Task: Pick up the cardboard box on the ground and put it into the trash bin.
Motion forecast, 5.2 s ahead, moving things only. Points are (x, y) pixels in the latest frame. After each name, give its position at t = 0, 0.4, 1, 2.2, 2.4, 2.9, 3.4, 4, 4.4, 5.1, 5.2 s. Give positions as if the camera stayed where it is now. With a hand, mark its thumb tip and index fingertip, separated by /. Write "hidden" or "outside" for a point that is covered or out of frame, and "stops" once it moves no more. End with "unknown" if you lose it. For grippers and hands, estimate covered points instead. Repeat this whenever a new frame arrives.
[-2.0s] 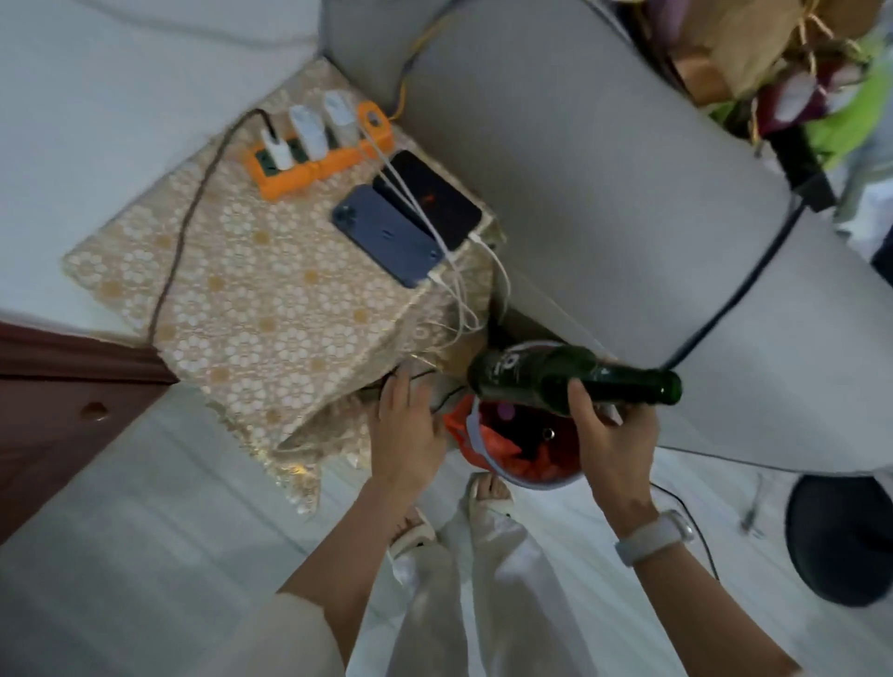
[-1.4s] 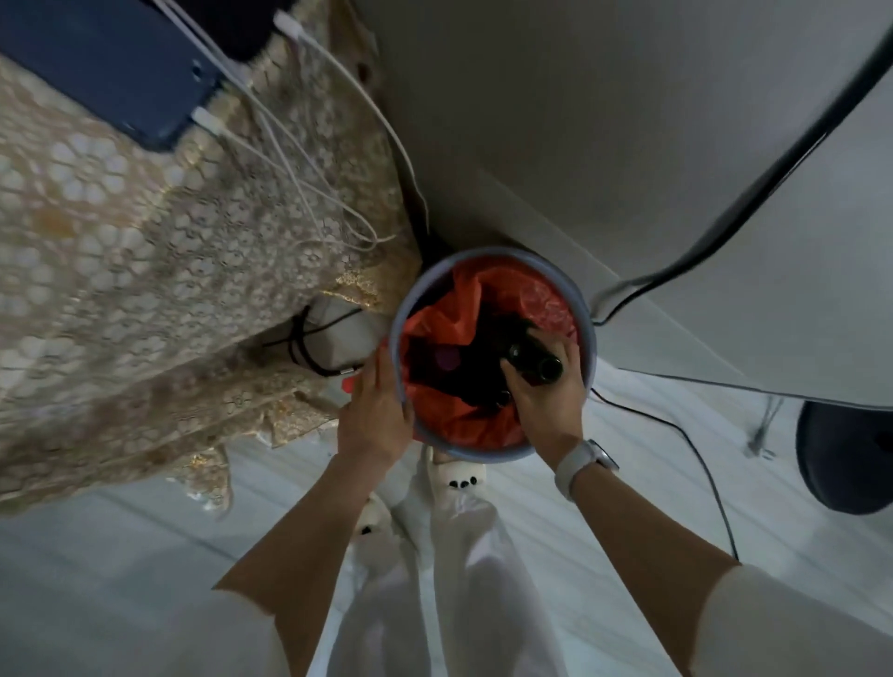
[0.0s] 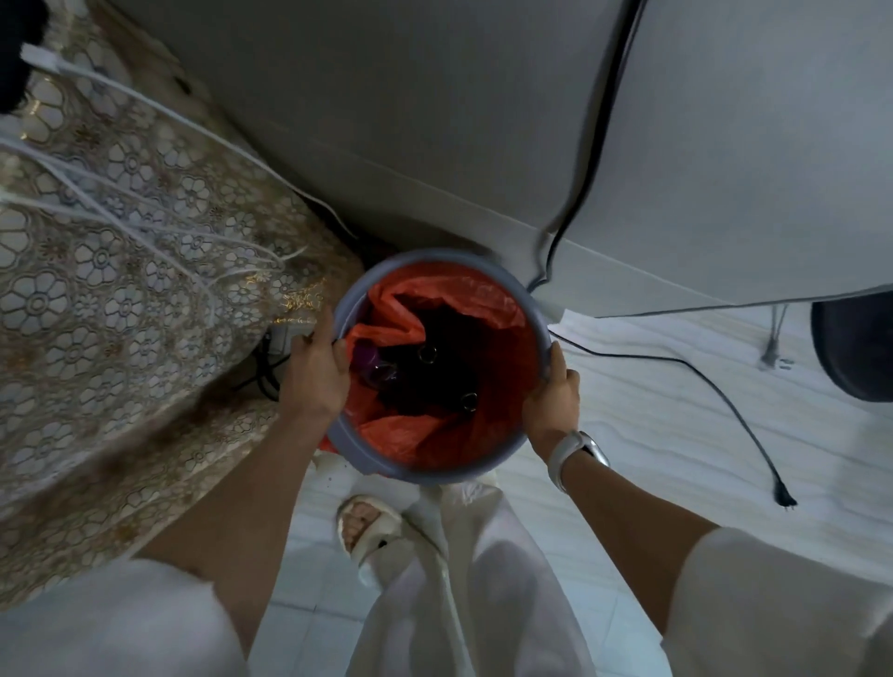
green glass bottle: (460, 391) (490, 527) outside outside outside outside outside stops
gray trash bin with red liner: (438, 366) (467, 489) outside outside outside outside outside outside stops
triangular torn cardboard scrap: hidden (818, 566) (818, 566) (818, 566) (818, 566) (818, 566) (818, 566) (818, 566) (818, 566) (852, 574) (881, 605)
left hand: (340, 337)/(323, 294) (336, 453)/(324, 399) outside outside outside outside outside outside outside outside outside
right hand: (548, 393)/(556, 339) (607, 532)/(628, 462) outside outside outside outside outside outside outside outside outside

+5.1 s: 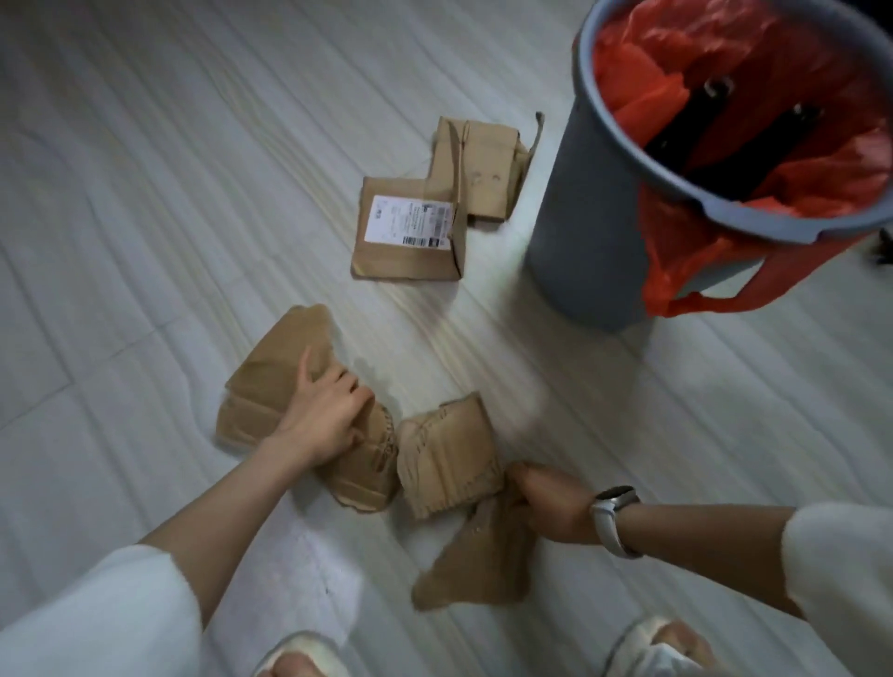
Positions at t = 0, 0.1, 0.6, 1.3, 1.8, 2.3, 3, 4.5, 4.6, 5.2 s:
triangular torn cardboard scrap: (481, 561) (502, 538) (622, 103) (726, 189) stops
long printed cardboard piece: (328, 440) (318, 399) (427, 105) outside (888, 39) outside outside hidden hidden hidden
small square cardboard piece: (449, 455) (449, 455) (449, 455) (449, 455) (449, 455) (449, 455) (449, 455) outside outside outside
plain tapered cardboard piece: (286, 352) (286, 352) (286, 352) (286, 352) (286, 352) (286, 352) (286, 352) outside outside (862, 84)
left hand: (364, 424)/(371, 383) (367, 378)/(367, 364) outside (775, 75)/(777, 77) (797, 195)/(774, 156) (681, 143)/(649, 89) (632, 113)/(607, 55) outside outside outside
right hand: (517, 502)/(510, 491) (517, 470)/(518, 483) outside outside outside outside (780, 50)/(764, 9) outside outside outside

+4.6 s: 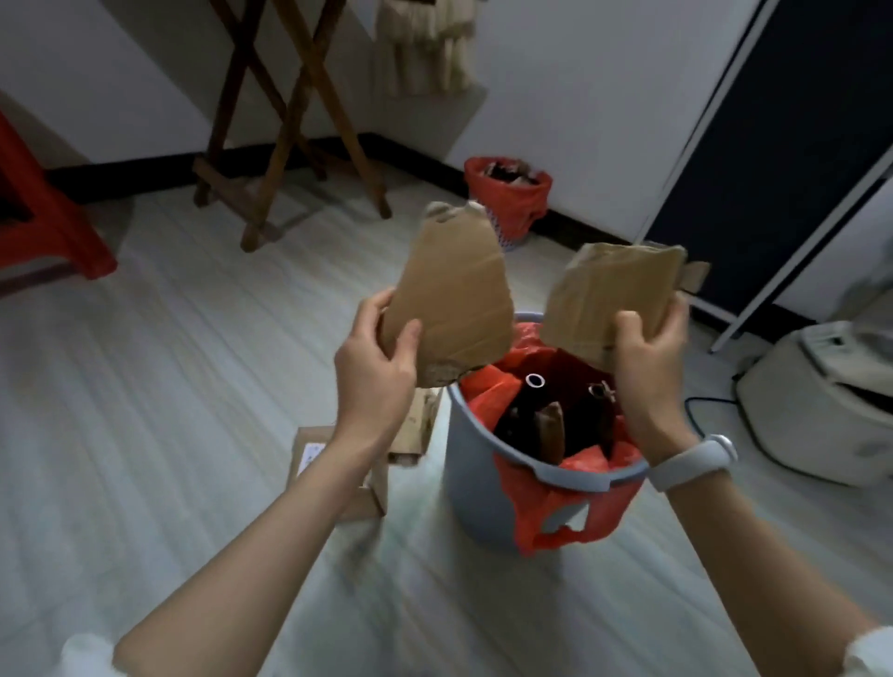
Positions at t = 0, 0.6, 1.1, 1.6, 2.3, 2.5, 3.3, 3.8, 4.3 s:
small square cardboard piece: (614, 300) (674, 331) (644, 332) (557, 368) (564, 372) stops
plain tapered cardboard piece: (451, 293) (609, 397) (585, 427) (546, 425) stops
flattened cardboard box with white label: (335, 475) (335, 475) (335, 475) (335, 475) (335, 475) (335, 475) (335, 475) (345, 448) (334, 381)
left hand: (415, 315)/(402, 284) (603, 378)/(597, 355) (571, 417)/(578, 395) (534, 410)/(533, 376) (389, 434)/(382, 405) (252, 573)/(252, 538) (318, 539)/(299, 508) (320, 475)/(321, 471) (291, 422)/(264, 403)
right hand: (625, 308)/(637, 277) (685, 348)/(724, 308) (659, 334)/(674, 295) (597, 388)/(572, 356) (476, 413)/(448, 382) (350, 570)/(318, 552) (358, 556)/(357, 562) (419, 508)/(406, 509) (325, 379)/(316, 379)

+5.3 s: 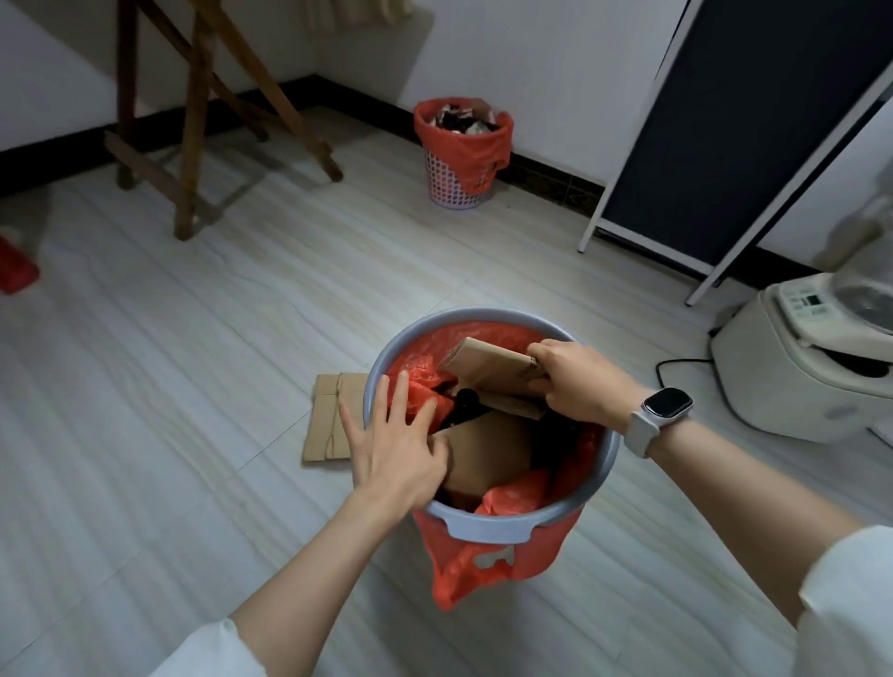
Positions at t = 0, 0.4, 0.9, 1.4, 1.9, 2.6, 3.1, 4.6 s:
flattened cardboard box with white label: (493, 366) (503, 356) (456, 378) (452, 372) (461, 375) (474, 380) stops
torn cardboard box with purple-marked label: (332, 417) (332, 417) (332, 417) (332, 417) (332, 417) (351, 408) (333, 391) (226, 247)
left hand: (444, 423)/(435, 382) (443, 404)/(432, 388) (426, 398)/(420, 401) (418, 394)/(398, 344) (252, 330)/(250, 303) (252, 487)/(238, 446) (241, 449)/(236, 431) (157, 298)/(178, 281)
right hand: (533, 378)/(537, 371) (537, 358)/(539, 350) (481, 394)/(488, 384) (458, 400)/(460, 360) (402, 328)/(397, 321) (294, 450)/(349, 409) (320, 405)/(328, 395) (275, 273)/(274, 249)

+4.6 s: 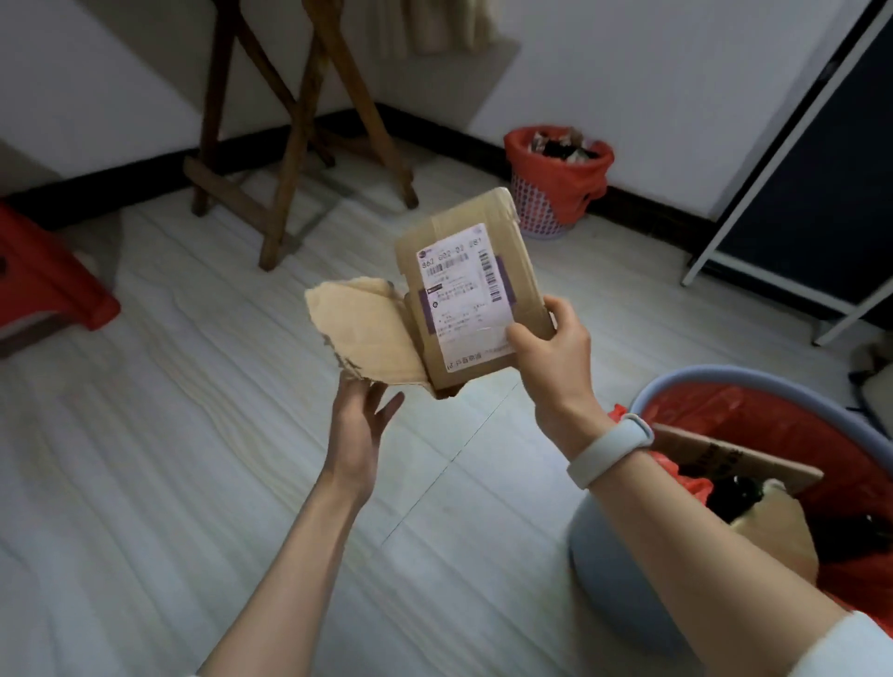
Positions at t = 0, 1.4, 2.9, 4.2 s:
torn cardboard box with purple-marked label: (453, 296) (824, 394) (706, 436) hidden
left hand: (373, 359)/(384, 334) (692, 442)/(686, 410) (652, 428)/(637, 379) unknown
right hand: (513, 328)/(513, 298) outside (780, 466)/(762, 414) unknown

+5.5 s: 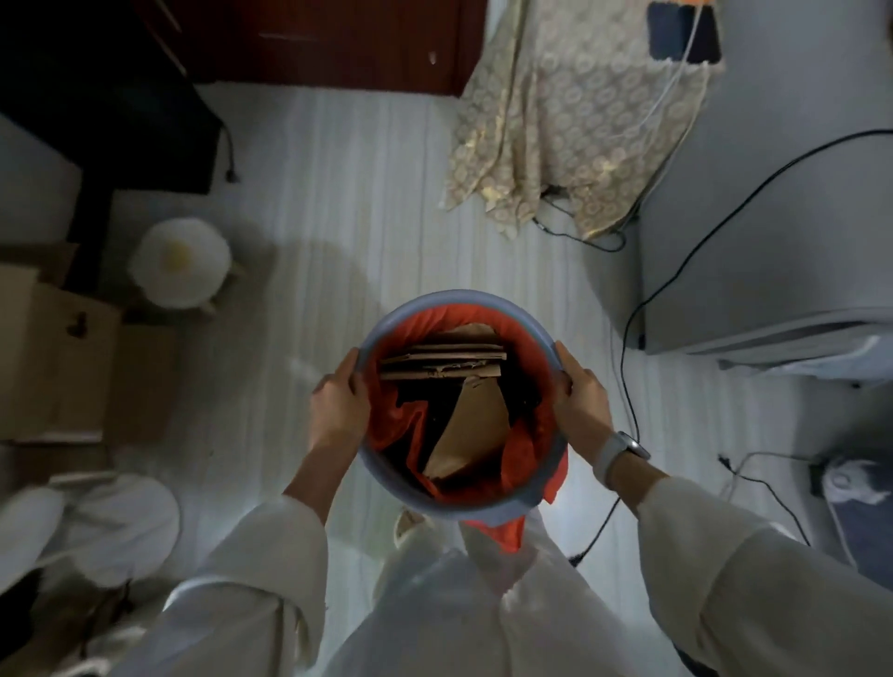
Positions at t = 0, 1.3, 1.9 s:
gray trash bin with red liner: (463, 405) (567, 236) (583, 221)
plain tapered cardboard piece: (469, 427) (564, 250) (580, 235)
flattened cardboard box with white label: (441, 373) (569, 212) (583, 198)
torn cardboard box with purple-marked label: (446, 353) (577, 200) (591, 185)
left hand: (354, 371)/(354, 345) (535, 189)/(541, 176) (552, 187)/(551, 174)
right hand: (560, 371)/(559, 338) (620, 240)/(631, 224) (627, 222)/(640, 211)

